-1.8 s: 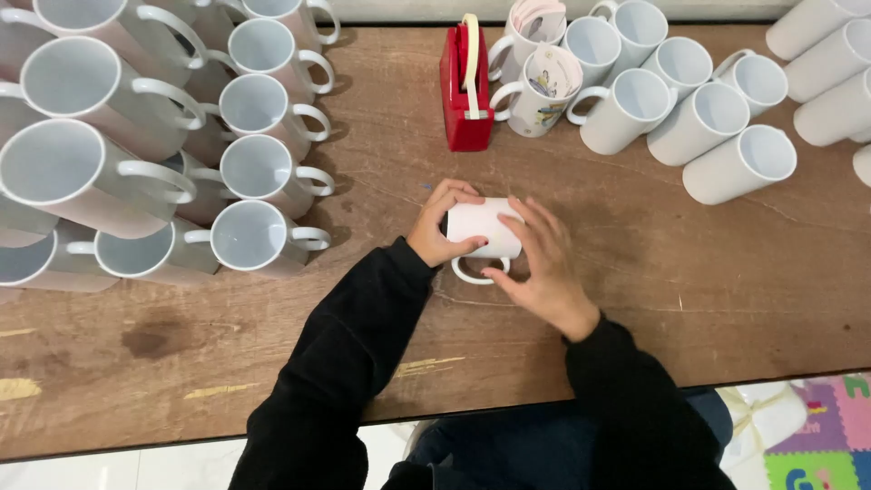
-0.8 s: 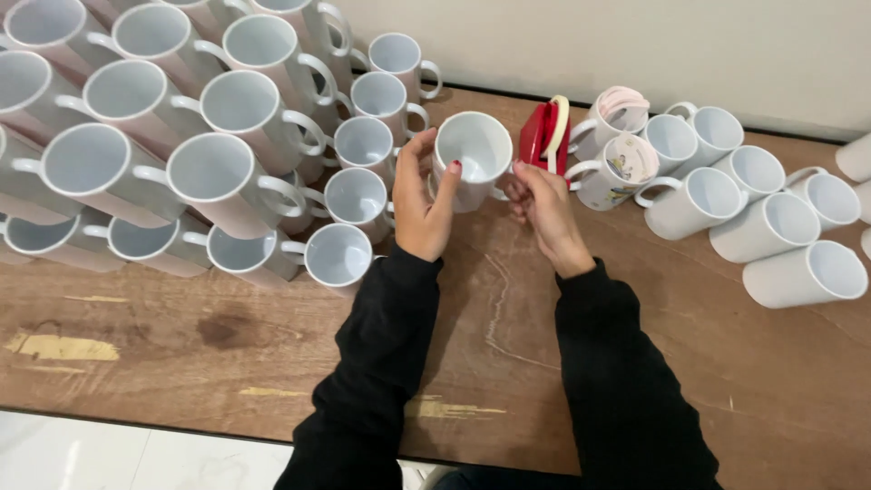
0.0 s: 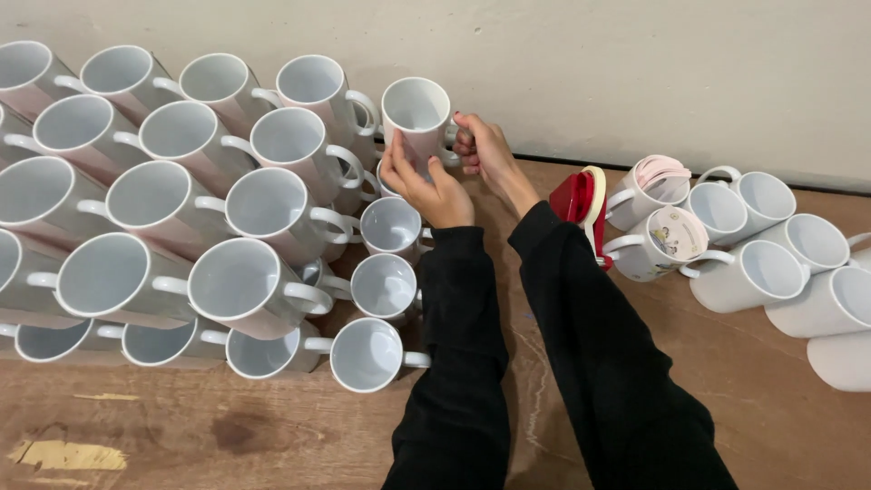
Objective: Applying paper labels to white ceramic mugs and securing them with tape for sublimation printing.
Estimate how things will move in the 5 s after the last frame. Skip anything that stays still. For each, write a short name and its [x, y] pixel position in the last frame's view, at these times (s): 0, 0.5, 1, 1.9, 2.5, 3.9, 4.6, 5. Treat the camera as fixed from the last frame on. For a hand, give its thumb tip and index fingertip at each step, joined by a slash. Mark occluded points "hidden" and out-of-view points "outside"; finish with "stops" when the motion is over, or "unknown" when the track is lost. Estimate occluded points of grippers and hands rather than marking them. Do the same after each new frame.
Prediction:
white mug with paper labels: [416, 122] [418, 118] [443, 161] stops
white ceramic mug: [750, 276] [750, 276] [755, 268] [676, 370] [560, 368] [572, 370] [573, 371] [568, 363]
left hand: [434, 162]/[397, 133] [459, 169]/[416, 136] [790, 310]/[822, 288] [699, 348]/[702, 360] [589, 407]/[568, 390] [593, 398]/[582, 379] [594, 401]/[583, 380] [566, 368]/[565, 358]
right hand: [454, 114]/[469, 141] [465, 140]/[469, 120] [788, 311]/[792, 302] [731, 465]/[791, 409] [646, 391]/[612, 391] [671, 199]/[690, 171] [693, 187]/[725, 151] [731, 334]/[730, 316]

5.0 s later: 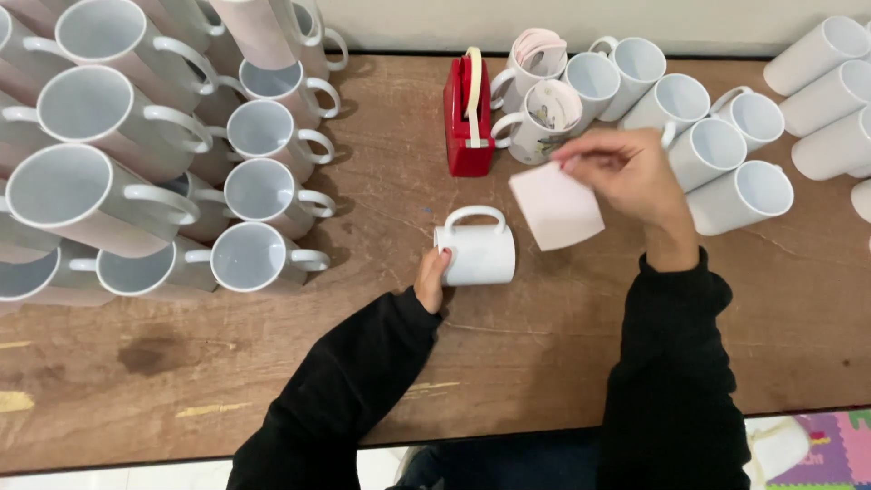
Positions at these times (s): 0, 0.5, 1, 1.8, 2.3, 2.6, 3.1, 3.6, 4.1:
pale pink paper label: [557, 204] [476, 260] stops
left hand: [456, 247]/[462, 243] [469, 269]/[469, 253] [457, 261]/[444, 241] [483, 282]/[472, 235] stops
right hand: [560, 170]/[555, 151] [459, 250]/[457, 236] [489, 283]/[493, 246] [522, 254]/[518, 217] [519, 252]/[514, 222] [518, 254]/[514, 224] [517, 254]/[513, 222] [499, 147]/[497, 143] [472, 136]/[473, 134]

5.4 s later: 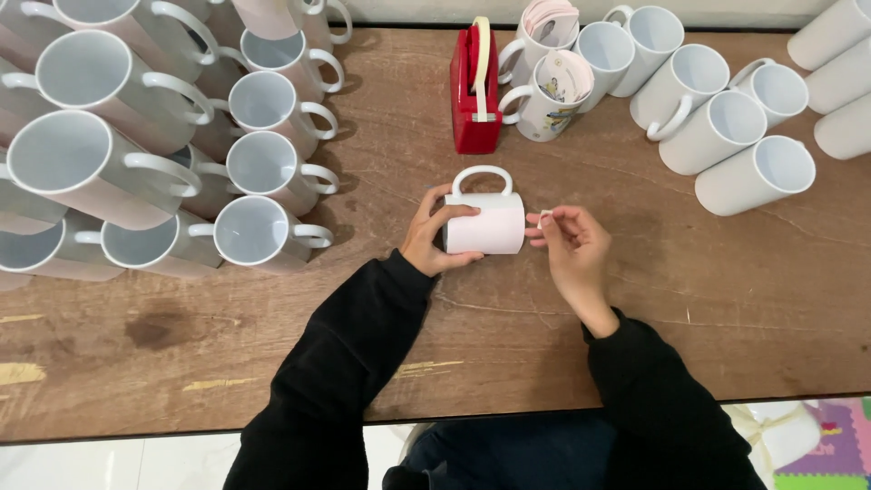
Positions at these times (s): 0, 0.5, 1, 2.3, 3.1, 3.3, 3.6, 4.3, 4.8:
white ceramic mug: [485, 222] [485, 222] [485, 222] [484, 225] [484, 221] [486, 215] [484, 207] [483, 204] [482, 201]
pale pink paper label: [486, 230] [486, 229] [486, 230] [484, 234] [484, 229] [487, 219] [484, 209] [482, 204] [483, 201]
small piece of tape: [543, 218] [541, 224] [541, 232] [482, 213] [485, 209] [488, 197] [485, 184] hidden hidden
left hand: [482, 255]/[474, 209] [481, 254]/[476, 209] [483, 254]/[476, 210] [483, 256]/[476, 212] [484, 254]/[474, 206] [486, 247]/[474, 194] [480, 235]/[442, 198] [476, 231]/[468, 231] [474, 232]/[464, 233]
right hand: [545, 218]/[548, 216] [544, 224]/[546, 222] [545, 229]/[545, 229] [484, 211]/[527, 183] [486, 218]/[530, 176] [496, 248]/[519, 180] [499, 237]/[508, 178] [510, 239]/[517, 164] [520, 146]/[526, 123]

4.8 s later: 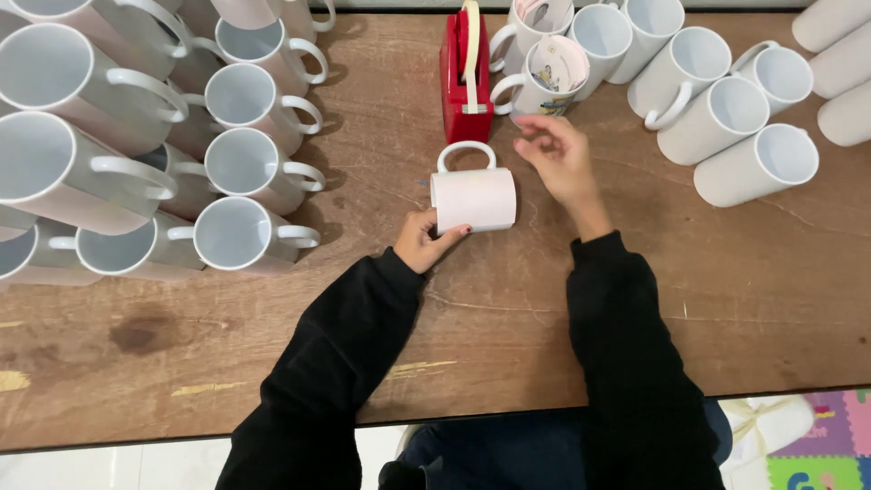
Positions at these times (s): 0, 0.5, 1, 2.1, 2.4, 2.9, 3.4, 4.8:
white ceramic mug: [474, 199] [470, 200] [472, 201] [474, 202] [472, 202] [471, 203] [472, 201] [475, 222]
pale pink paper label: [475, 199] [473, 200] [473, 201] [475, 202] [473, 202] [472, 203] [473, 201] [477, 231]
small piece of tape: hidden [469, 106] [470, 125] [513, 239] [502, 259] [473, 229] [476, 230] hidden
left hand: [466, 231]/[456, 232] [466, 230]/[459, 228] [464, 232]/[457, 228] [466, 230]/[457, 231] [466, 229]/[456, 232] [467, 229]/[454, 231] [466, 229]/[454, 233] [454, 240]/[461, 206]
right hand: [512, 142]/[518, 117] [464, 98]/[471, 94] [464, 119]/[467, 119] [513, 242]/[516, 241] [505, 263]/[509, 264] [474, 221]/[475, 235] [487, 216]/[514, 228] [479, 168]/[477, 158]

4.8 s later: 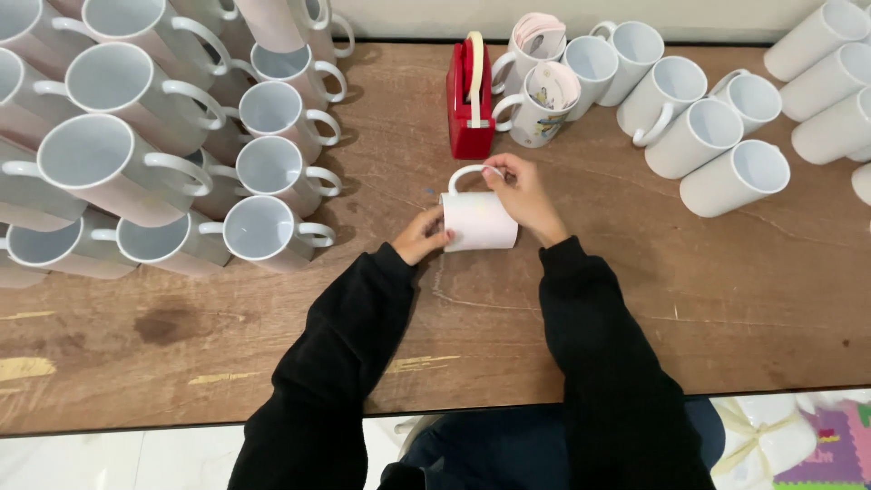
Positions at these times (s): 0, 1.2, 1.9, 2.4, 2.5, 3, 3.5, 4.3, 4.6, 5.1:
white ceramic mug: [479, 220] [464, 205] [462, 205] [458, 213] [462, 208] stops
pale pink paper label: hidden [565, 78] [561, 82] [455, 196] [462, 199] stops
left hand: [460, 236]/[466, 207] [449, 224]/[451, 222] [449, 225]/[454, 217] [445, 204]/[456, 218] [444, 208]/[453, 219] [465, 215]/[449, 181] stops
right hand: [483, 171]/[481, 162] [560, 93]/[572, 97] [549, 105]/[548, 114] [462, 214]/[460, 194] [474, 208]/[473, 173] [478, 209]/[477, 174] [500, 201]/[493, 170] [496, 196]/[493, 168] [507, 193]/[500, 168] [491, 220]/[500, 178]

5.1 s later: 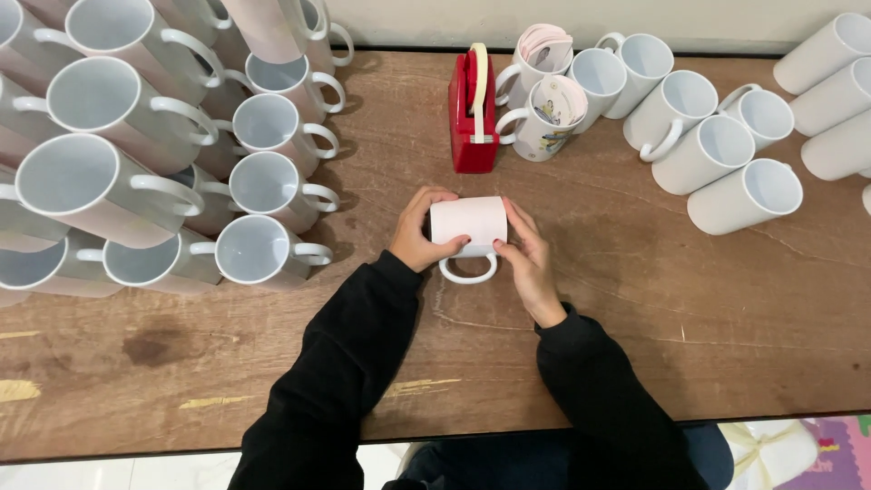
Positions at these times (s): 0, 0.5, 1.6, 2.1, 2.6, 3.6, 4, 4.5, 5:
small piece of tape: hidden hidden [480, 155] [495, 171] [469, 195] [466, 203] stops
right hand: [496, 244]/[506, 201] [496, 298]/[509, 229] [475, 149]/[479, 151] [493, 170]/[495, 168] [467, 201]/[472, 198] [467, 205]/[485, 188] [470, 203]/[484, 182] [478, 211]/[493, 174] [493, 268]/[508, 205]

